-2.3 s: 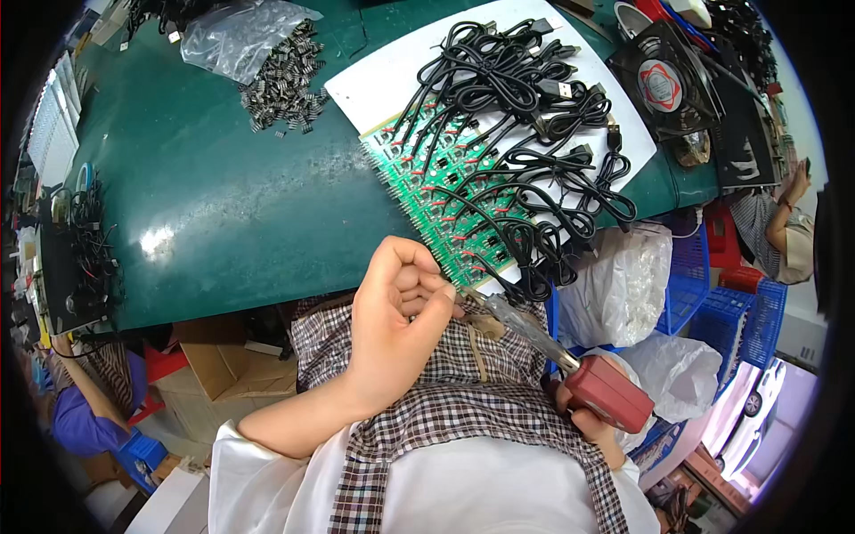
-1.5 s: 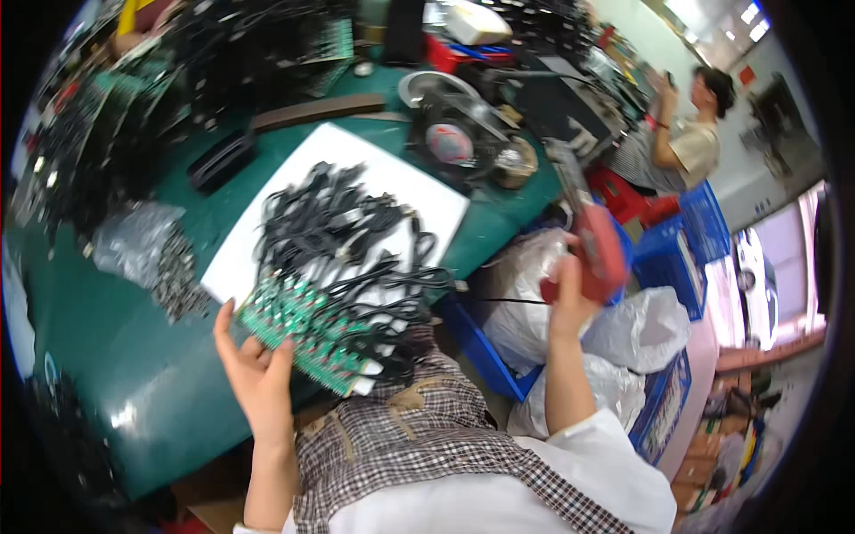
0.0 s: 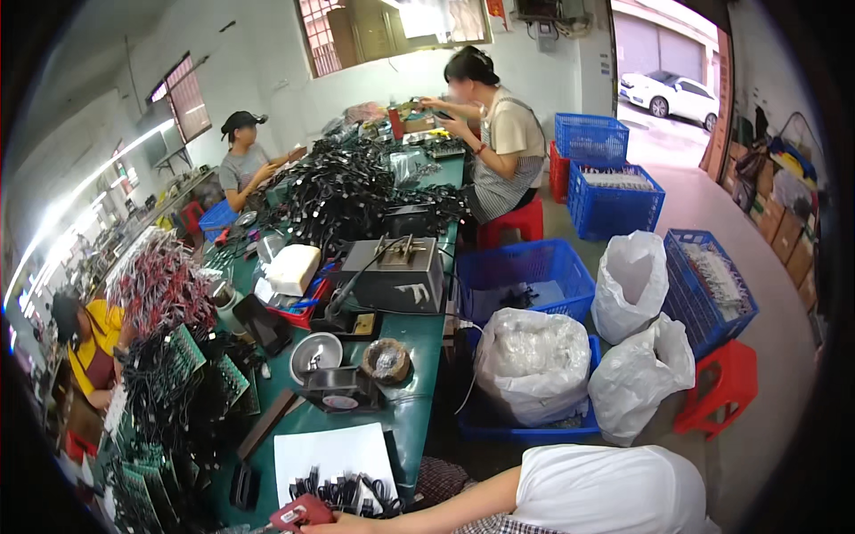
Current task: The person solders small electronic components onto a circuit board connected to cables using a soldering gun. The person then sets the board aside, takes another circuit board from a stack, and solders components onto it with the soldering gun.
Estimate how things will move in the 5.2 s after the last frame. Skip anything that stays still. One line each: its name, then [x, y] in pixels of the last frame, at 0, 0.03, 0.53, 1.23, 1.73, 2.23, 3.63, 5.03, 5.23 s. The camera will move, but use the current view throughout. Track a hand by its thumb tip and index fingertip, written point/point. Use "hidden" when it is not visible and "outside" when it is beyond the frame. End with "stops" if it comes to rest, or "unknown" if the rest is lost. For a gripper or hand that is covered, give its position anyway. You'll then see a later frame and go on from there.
red soldering gun: [302, 514] [303, 513] [295, 511] [294, 507] [310, 515] [284, 498] [288, 500] [345, 437] [391, 414]
left hand: outside outside outside outside outside outside outside outside outside/[274, 521]
right hand: [304, 525]/[299, 526] [302, 528]/[299, 528] [295, 528]/[293, 533] [293, 524]/[283, 522] [303, 531]/[293, 529] [294, 500]/[277, 503] [289, 503]/[277, 512] [355, 447]/[327, 449] [407, 419]/[379, 425]

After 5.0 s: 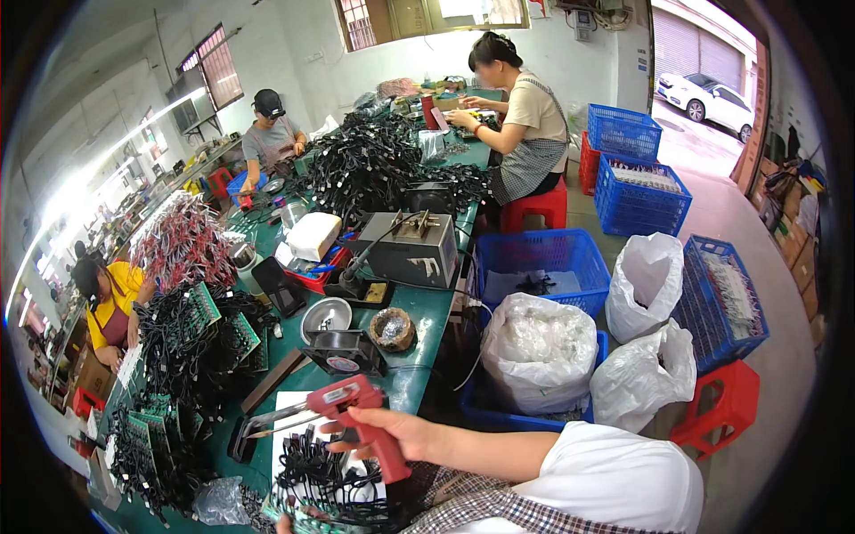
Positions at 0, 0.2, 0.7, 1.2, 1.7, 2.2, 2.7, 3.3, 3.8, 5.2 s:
red soldering gun: [345, 399] [391, 382] [451, 374] [398, 367] [409, 380] [435, 395] [433, 383] [417, 386] [417, 388] [411, 416]
green circuit board with black cables: [307, 521] [290, 507] [231, 526] hidden hidden hidden hidden hidden hidden hidden
left hand: [288, 514]/[291, 498] [252, 495]/[267, 474] [191, 509]/[222, 478] unknown
right hand: [352, 409]/[327, 410] [405, 389]/[378, 393] [472, 376]/[442, 382] [427, 364]/[399, 376] [429, 377]/[402, 387] [446, 407]/[422, 405] [443, 396]/[420, 396] [426, 399]/[406, 397] [426, 400]/[406, 399] [424, 433]/[405, 425]

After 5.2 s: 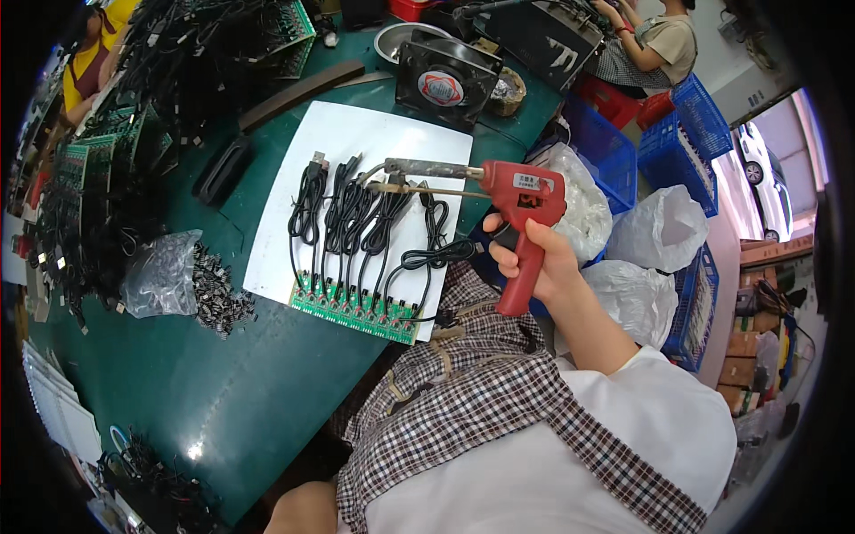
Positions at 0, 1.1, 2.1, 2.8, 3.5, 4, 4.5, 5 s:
red soldering gun: [518, 191] [530, 187] [490, 273] [471, 280] [478, 281] [483, 282] [488, 285] [502, 282]
right hand: [534, 220]/[494, 201] [544, 221]/[506, 212] [488, 318]/[462, 295] [463, 326]/[452, 308] [472, 332]/[456, 292] [474, 333]/[460, 300] [475, 338]/[461, 306] [482, 337]/[469, 303]

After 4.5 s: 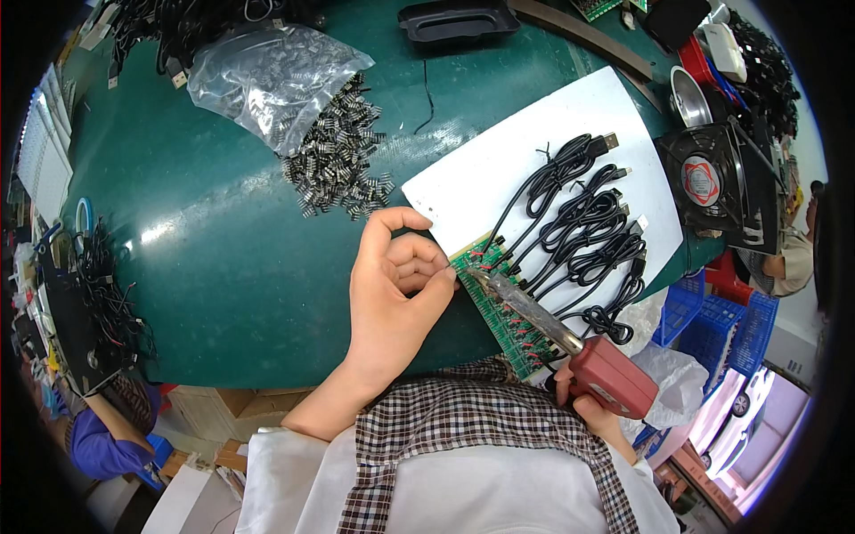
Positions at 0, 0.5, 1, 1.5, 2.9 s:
red soldering gun: [605, 370] [602, 365] [599, 372] [598, 372] [592, 382]
left hand: [449, 272]/[422, 227] [445, 275]/[423, 224] [445, 273]/[423, 220] [445, 274]/[424, 219] [445, 298]/[441, 289]
right hand: [564, 405]/[562, 359] [551, 393]/[561, 355] [549, 400]/[568, 348] [551, 402]/[570, 348] [549, 408]/[566, 357]

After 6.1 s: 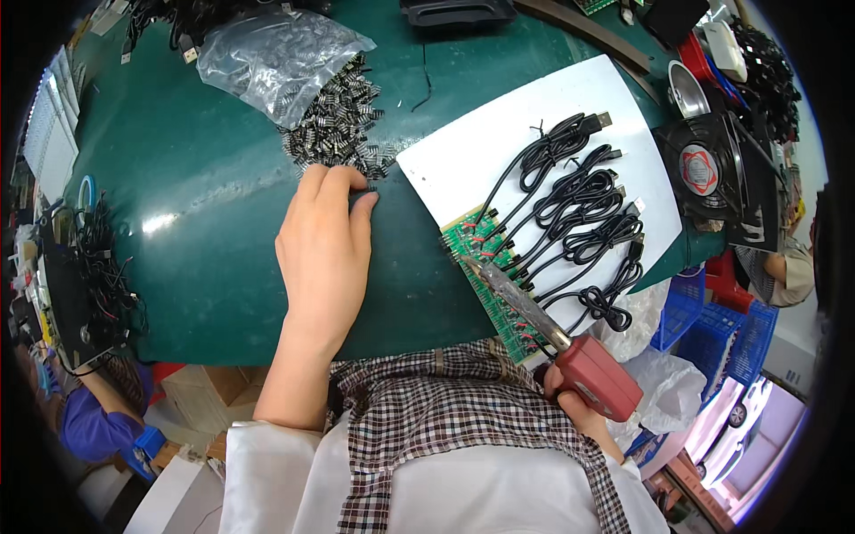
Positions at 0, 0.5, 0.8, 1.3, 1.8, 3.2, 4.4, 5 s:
red soldering gun: [590, 370] [598, 372] [605, 373] [596, 370] [592, 370] [592, 381] [596, 384] [601, 384]
small metal pin connector: hidden [380, 217] [461, 289] [463, 274] stops
left hand: [367, 199]/[354, 186] [375, 216]/[375, 206] [454, 293]/[453, 279] [451, 276]/[434, 251] [449, 274]/[435, 251] [368, 199]/[352, 172] [451, 289]/[453, 271] [352, 292]/[359, 277]
right hand: [539, 398]/[554, 352] [544, 397]/[553, 360] [575, 404]/[555, 363] [568, 401]/[552, 364] [551, 402]/[551, 364] [548, 407]/[562, 360] [548, 408]/[554, 377] [555, 411]/[556, 378]

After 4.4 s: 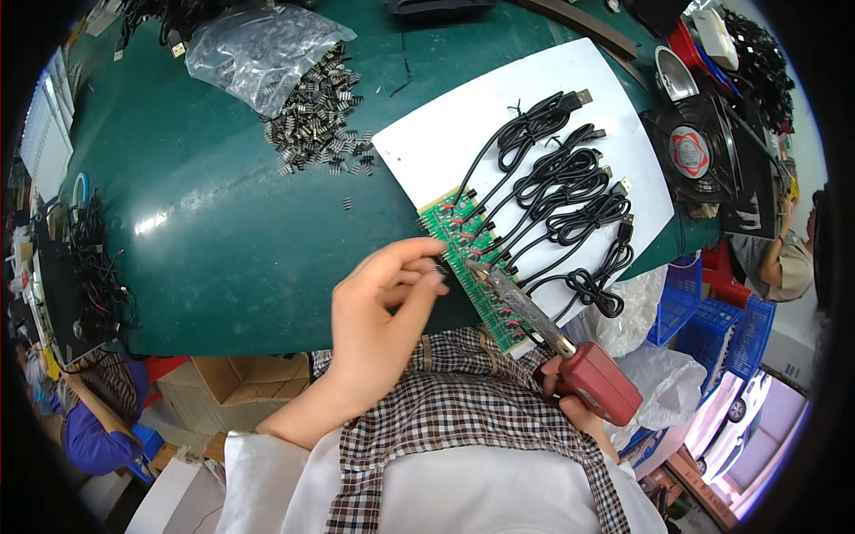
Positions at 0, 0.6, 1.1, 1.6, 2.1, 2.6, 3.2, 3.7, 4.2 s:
small metal pin connector: [347, 204] [347, 204] [347, 204] [347, 204] [347, 204] [347, 204] [352, 209] [384, 245] [455, 294]
left hand: [435, 275]/[437, 256] [335, 278]/[341, 262] [443, 281]/[445, 265] [442, 275]/[434, 233] [444, 272]/[435, 235] [444, 270]/[431, 237] [351, 220]/[341, 207] [376, 236]/[376, 229] [446, 295]/[448, 271]
right hand: [542, 402]/[548, 370] [549, 404]/[549, 370] [552, 405]/[548, 368] [543, 409]/[560, 351] [541, 406]/[558, 351] [543, 410]/[557, 359] [543, 407]/[563, 352] [543, 407]/[557, 359] [564, 408]/[551, 366]

